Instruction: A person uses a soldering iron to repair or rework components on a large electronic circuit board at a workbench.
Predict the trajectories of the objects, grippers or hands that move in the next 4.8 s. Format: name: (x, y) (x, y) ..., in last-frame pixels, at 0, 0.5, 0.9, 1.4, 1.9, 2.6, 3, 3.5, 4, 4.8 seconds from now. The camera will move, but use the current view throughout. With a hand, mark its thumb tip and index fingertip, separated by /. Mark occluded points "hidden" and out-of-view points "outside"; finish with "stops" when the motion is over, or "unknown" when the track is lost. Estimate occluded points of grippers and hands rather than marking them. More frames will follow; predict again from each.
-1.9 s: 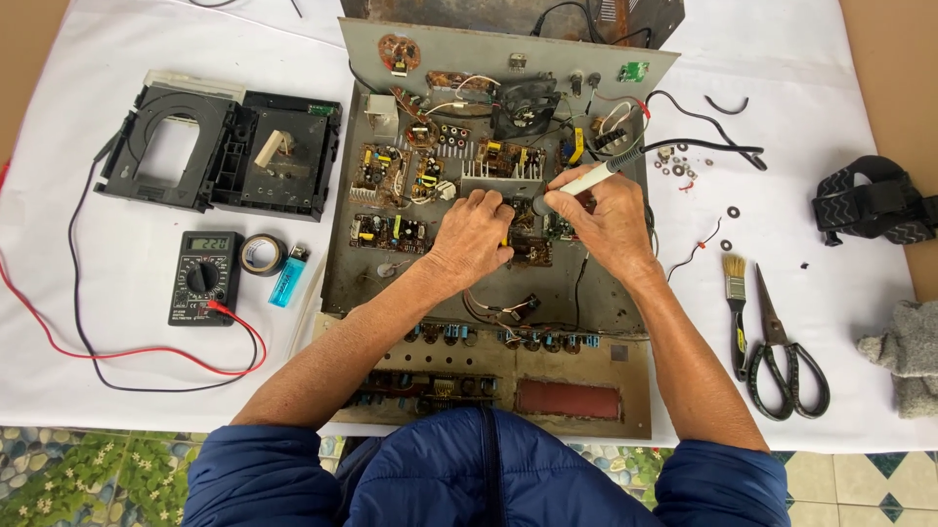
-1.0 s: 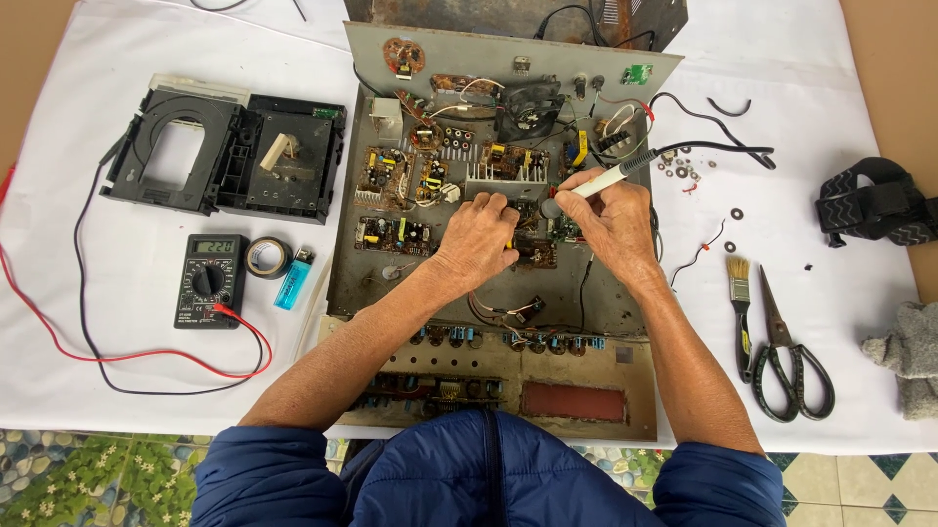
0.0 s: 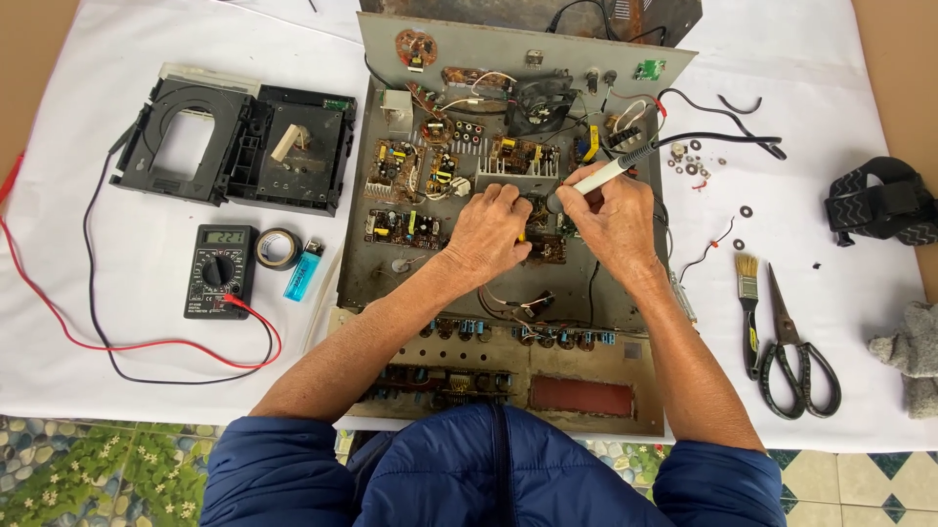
white-handled soldering iron: (599, 177) (600, 184) (590, 193) (588, 191) (592, 192) (602, 189) (602, 189) (603, 190) (572, 188) (529, 191)
left hand: (525, 243)/(520, 211) (521, 248)/(519, 214) (520, 250)/(520, 215) (524, 248)/(523, 221) (524, 248)/(525, 222) (523, 235)/(526, 224) (520, 239)/(527, 224) (523, 238)/(528, 227) (500, 244)/(508, 230) (475, 265)/(470, 226)
right hand: (564, 185)/(571, 186) (565, 191)/(569, 192) (558, 198)/(562, 199) (557, 198)/(556, 196) (561, 201)/(560, 200) (569, 201)/(565, 196) (564, 200)/(566, 198) (570, 205)/(569, 202) (541, 203)/(543, 196) (501, 205)/(507, 198)

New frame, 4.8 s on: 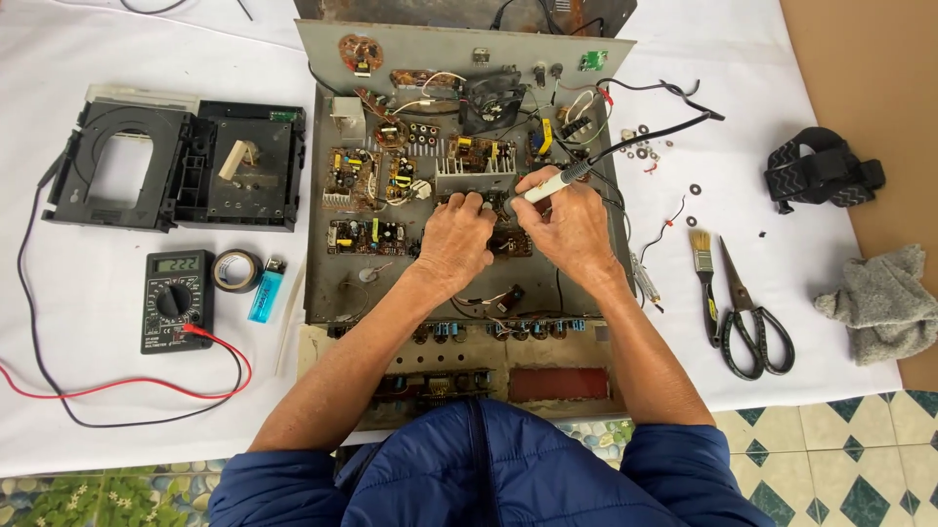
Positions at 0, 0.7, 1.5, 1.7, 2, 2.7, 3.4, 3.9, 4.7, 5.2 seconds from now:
white-handled soldering iron: (545, 187) (593, 188) (619, 197) (615, 198) (612, 197) (605, 196) (606, 200) (603, 201) (614, 206) (605, 204)
left hand: (486, 258)/(484, 220) (516, 253)/(522, 217) (529, 253)/(536, 216) (528, 253)/(535, 219) (526, 252)/(531, 219) (527, 250)/(529, 219) (524, 257)/(527, 221) (525, 257)/(525, 223) (530, 260)/(535, 226) (526, 260)/(533, 223)
right hand: (517, 200)/(523, 193) (561, 198)/(569, 192) (589, 201)/(591, 198) stops

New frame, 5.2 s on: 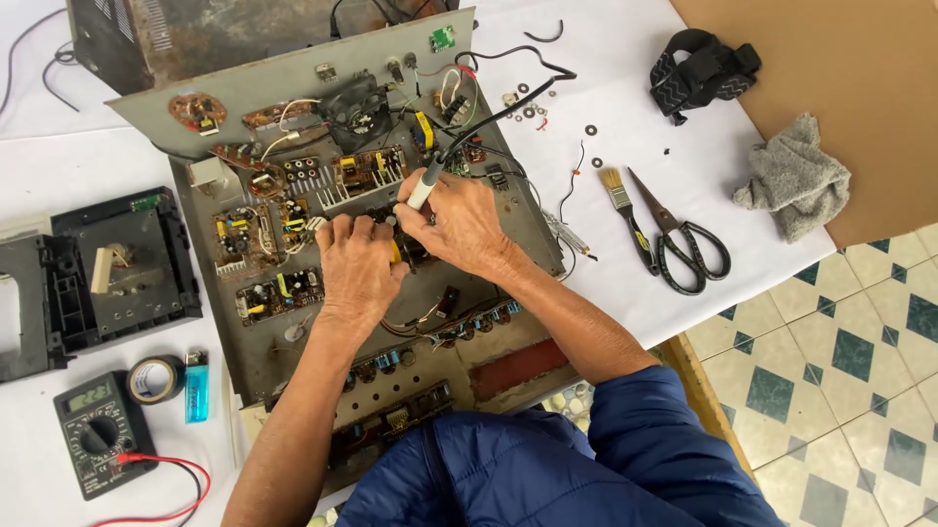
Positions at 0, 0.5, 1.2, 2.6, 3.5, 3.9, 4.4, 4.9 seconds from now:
white-handled soldering iron: (421, 193) (415, 195) (419, 194) (386, 184) (390, 185) (386, 187) (392, 183) (394, 182)
right hand: (398, 202)/(404, 197) (393, 198)/(400, 198) (399, 201)/(409, 197) (368, 200)/(377, 196) (370, 195)/(380, 190) (369, 197)/(378, 196) (377, 196)/(383, 196) (375, 194)/(386, 194)

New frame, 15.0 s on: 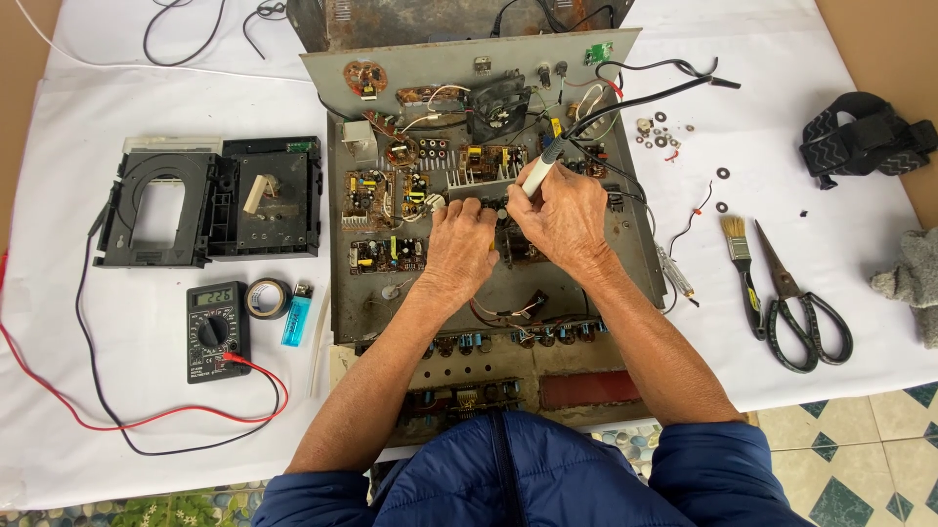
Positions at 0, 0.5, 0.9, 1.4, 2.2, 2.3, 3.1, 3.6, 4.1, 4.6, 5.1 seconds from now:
white-handled soldering iron: (536, 177) (536, 177) (539, 177) (534, 178) (528, 167) (511, 162) (481, 171) (484, 173) (484, 177) stops
small yellow-handled tool: (492, 244) (494, 244) (493, 234) (466, 217) (432, 227) (433, 225) (431, 221) (436, 218) (441, 222) stops
left hand: (492, 256)/(486, 221) (493, 255)/(487, 220) (491, 253)/(495, 215) (456, 236)/(470, 199) (428, 245)/(437, 209) (428, 245)/(437, 209) (422, 240)/(437, 204) (425, 240)/(440, 202) (426, 243)/(442, 208) stops
right hand: (516, 181)/(527, 185) (514, 181)/(525, 185) (517, 183)/(527, 187) (513, 190)/(522, 189) (493, 183)/(502, 183) (476, 174)/(485, 176) (455, 183)/(465, 178) (456, 184)/(466, 179) (457, 187)/(466, 182) stops

